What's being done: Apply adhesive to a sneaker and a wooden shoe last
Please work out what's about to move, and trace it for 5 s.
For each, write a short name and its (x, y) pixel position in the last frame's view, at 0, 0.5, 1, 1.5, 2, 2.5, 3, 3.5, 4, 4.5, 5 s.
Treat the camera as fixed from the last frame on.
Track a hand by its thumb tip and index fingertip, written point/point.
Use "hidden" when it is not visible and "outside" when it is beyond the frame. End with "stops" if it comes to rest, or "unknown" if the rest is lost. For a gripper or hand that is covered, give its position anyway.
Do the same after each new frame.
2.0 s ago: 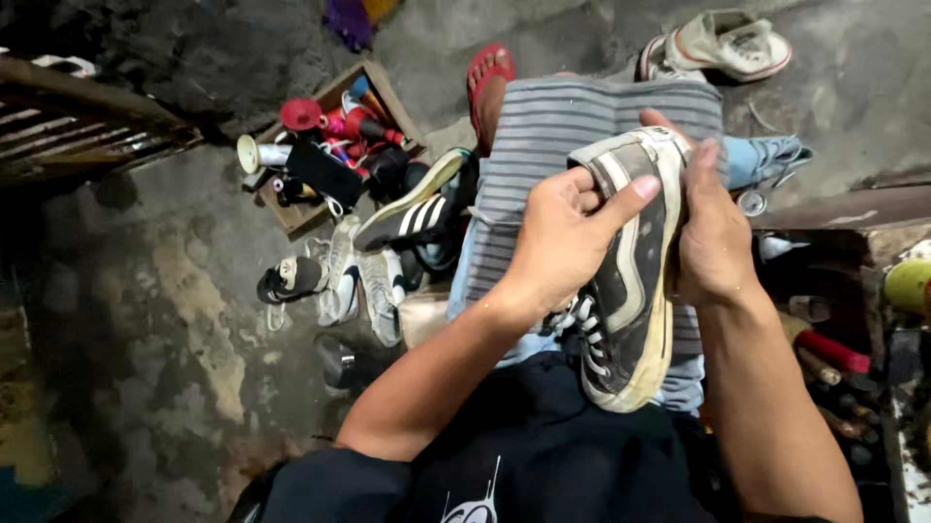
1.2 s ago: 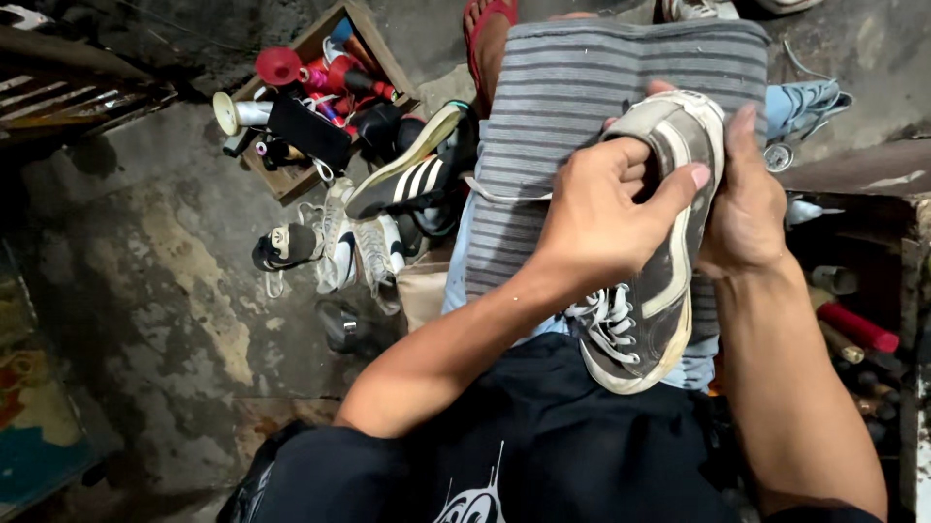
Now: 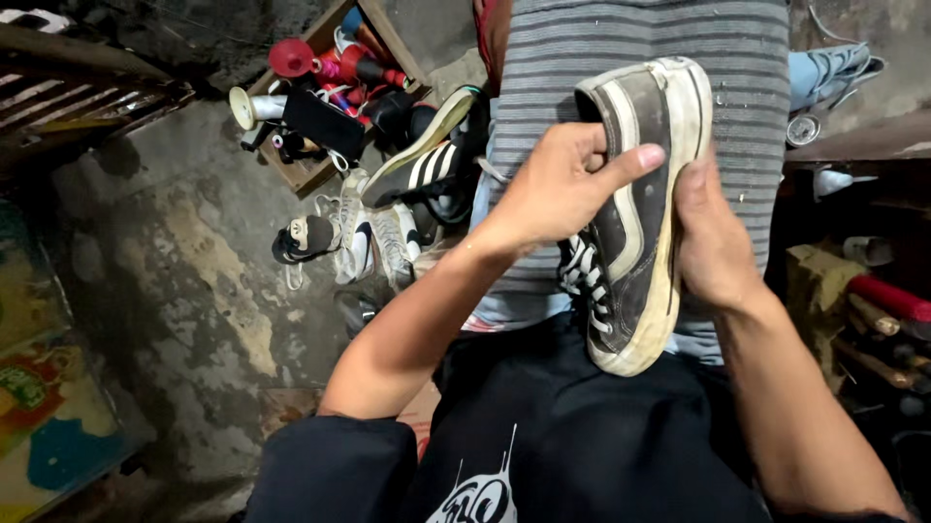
gray sneaker with white side stripe: (637, 215) (640, 219) (650, 224) (647, 230) (640, 221) (660, 227) (671, 227) (669, 230) (666, 227) (663, 228) (676, 192)
left hand: (656, 153)/(655, 171) (663, 149)/(659, 155) (706, 205)/(671, 202) (651, 264)/(648, 267) (631, 262)/(649, 253) (671, 271)/(695, 259) (683, 267)/(683, 259) (680, 306)/(672, 274) (675, 283)/(672, 223) (700, 285)/(673, 246) (729, 232)/(702, 199)
right hand: (697, 164)/(681, 120) (681, 181)/(694, 119) (690, 214)/(682, 145) (704, 225)/(670, 155) (673, 230)/(678, 173) (709, 256)/(677, 198) (718, 254)/(672, 204) (716, 292)/(685, 234) (722, 286)/(684, 233) (700, 308)/(709, 261) (834, 178)/(844, 175)

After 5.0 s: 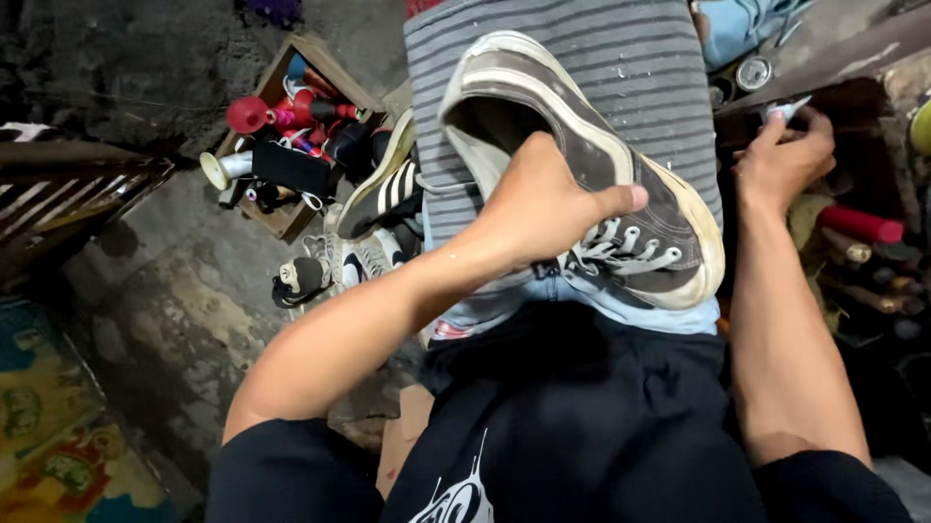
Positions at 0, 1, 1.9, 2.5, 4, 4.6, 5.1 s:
gray sneaker with white side stripe: (589, 167) (587, 143) (575, 142) (584, 144) (584, 169) stops
small white glue bottle: (781, 113) (781, 243) (705, 255) (697, 258) (758, 150) (750, 164) (746, 172)
left hand: (643, 195)/(619, 168) (643, 161)/(619, 185) (636, 170)/(609, 209) (641, 168)/(625, 193) (609, 239)/(647, 203) (617, 234)/(636, 213) (614, 238)/(646, 198)
right hand: (783, 115)/(792, 110) (793, 261)/(812, 198) (702, 257)/(724, 225) (700, 252)/(709, 237) (701, 167)/(693, 138) (682, 181)/(678, 157) (663, 179)/(675, 166)

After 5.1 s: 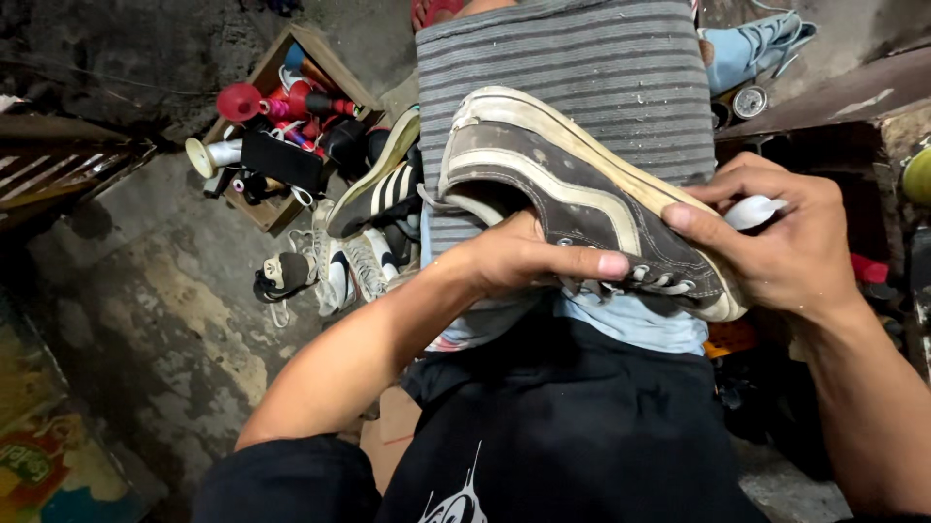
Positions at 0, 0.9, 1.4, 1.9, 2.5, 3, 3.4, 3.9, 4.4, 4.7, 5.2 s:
gray sneaker with white side stripe: (589, 200) (584, 201) (589, 197) (586, 197) (589, 199) (591, 199) (591, 199) (579, 205) (568, 221) (572, 226) (564, 240)
small white glue bottle: (751, 214) (842, 182) (677, 303) (663, 301) (666, 301) (670, 304) (671, 303) (777, 285) (699, 201) (708, 208) (716, 235)
left hand: (618, 271)/(650, 230) (621, 215)/(618, 201) (624, 207)/(617, 206) (621, 212)/(614, 214) (623, 213)/(622, 209) (624, 210)/(622, 200) (623, 210)/(622, 203) (611, 225)/(612, 211) (600, 243)/(609, 215) (603, 241)/(614, 212) (541, 219)/(539, 196)
right hand: (667, 211)/(679, 199) (785, 183)/(807, 166) (667, 325)/(648, 280) (646, 310)/(635, 299) (646, 306)/(639, 294) (649, 300)/(643, 301) (651, 303)/(642, 303) (757, 299)/(755, 272) (620, 227)/(617, 194) (627, 229)/(623, 196) (635, 227)/(640, 226)

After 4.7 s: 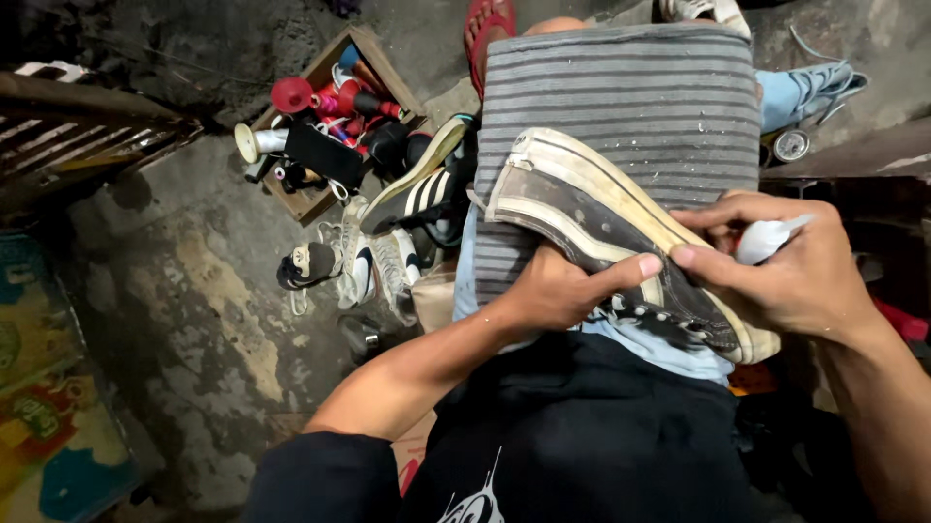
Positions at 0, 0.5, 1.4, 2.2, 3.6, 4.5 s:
gray sneaker with white side stripe: (623, 244) (613, 257) (740, 447) (749, 420) (657, 243) (654, 235)
small white glue bottle: (762, 241) (765, 268) outside (890, 253) (736, 244) (732, 238)
left hand: (655, 261)/(667, 234) (599, 233)/(595, 211) outside/(728, 464) (818, 394)/(716, 435) (668, 161)/(644, 213) (677, 169)/(647, 210)
right hand: (677, 253)/(675, 220) (684, 252)/(687, 252) outside/(798, 224) (834, 223)/(746, 222) (727, 249)/(714, 233) (713, 239)/(711, 228)

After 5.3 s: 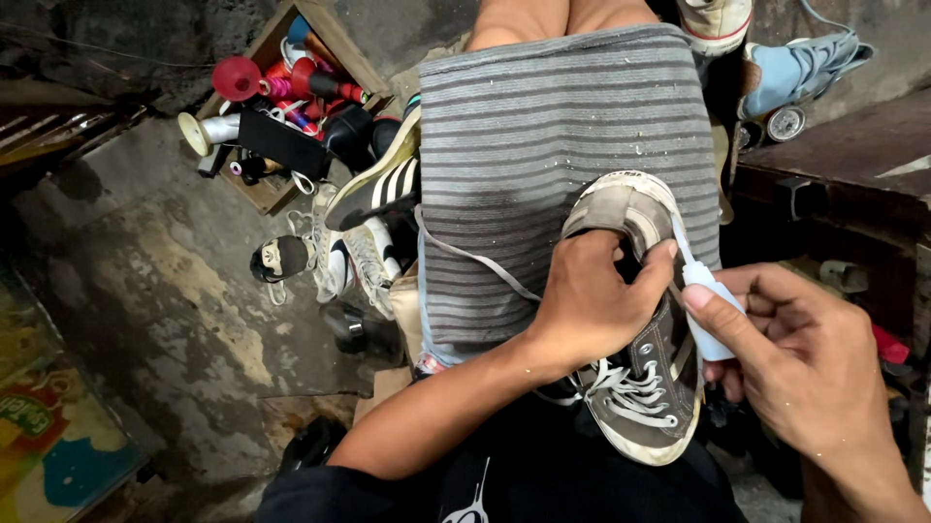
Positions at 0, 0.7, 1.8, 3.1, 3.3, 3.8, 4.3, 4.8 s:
gray sneaker with white side stripe: (640, 317) (652, 349) (662, 408) (763, 418) (801, 420) (838, 490) (670, 369) (685, 401)
small white glue bottle: (710, 308) (813, 289) (883, 355) outside outside outside (888, 487) outside
left hand: (666, 247)/(636, 286) (677, 346)/(667, 336) (696, 454)/(707, 427) outside outside outside outside/(733, 441) outside
right hand: (693, 295)/(690, 297) (734, 286)/(729, 231) (760, 346)/(778, 301) (849, 430)/(921, 348) (876, 455)/outside (898, 486)/outside (804, 468)/(843, 394) outside/(866, 451)

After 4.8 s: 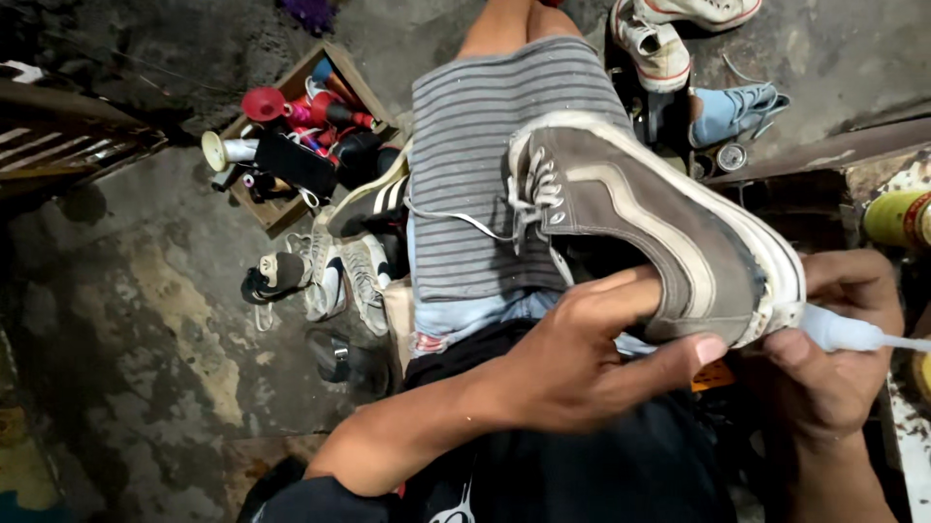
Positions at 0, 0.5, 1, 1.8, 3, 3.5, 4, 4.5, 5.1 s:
gray sneaker with white side stripe: (655, 232) (633, 200) (613, 171) (587, 176) (573, 162) (581, 154) (600, 149) (575, 186) (548, 207)
small white glue bottle: (835, 330) (782, 319) (723, 289) (699, 256) (661, 130) (676, 95) (738, 149) (735, 157) (723, 294)
left hand: (708, 349)/(680, 338) (686, 304)/(681, 250) (647, 291)/(650, 246) (630, 295)/(623, 252) (609, 289)/(566, 283) (590, 304)/(573, 289) (543, 306)/(574, 272) (512, 288)/(539, 248) (557, 223)/(522, 188)
right hand: (785, 340)/(805, 286) (737, 334)/(757, 239) (683, 270)/(709, 237) (643, 227)/(662, 232) (602, 107)/(613, 110) (607, 76)/(627, 57) (687, 131)/(686, 137) (669, 136)/(705, 112) (659, 271)/(707, 256)

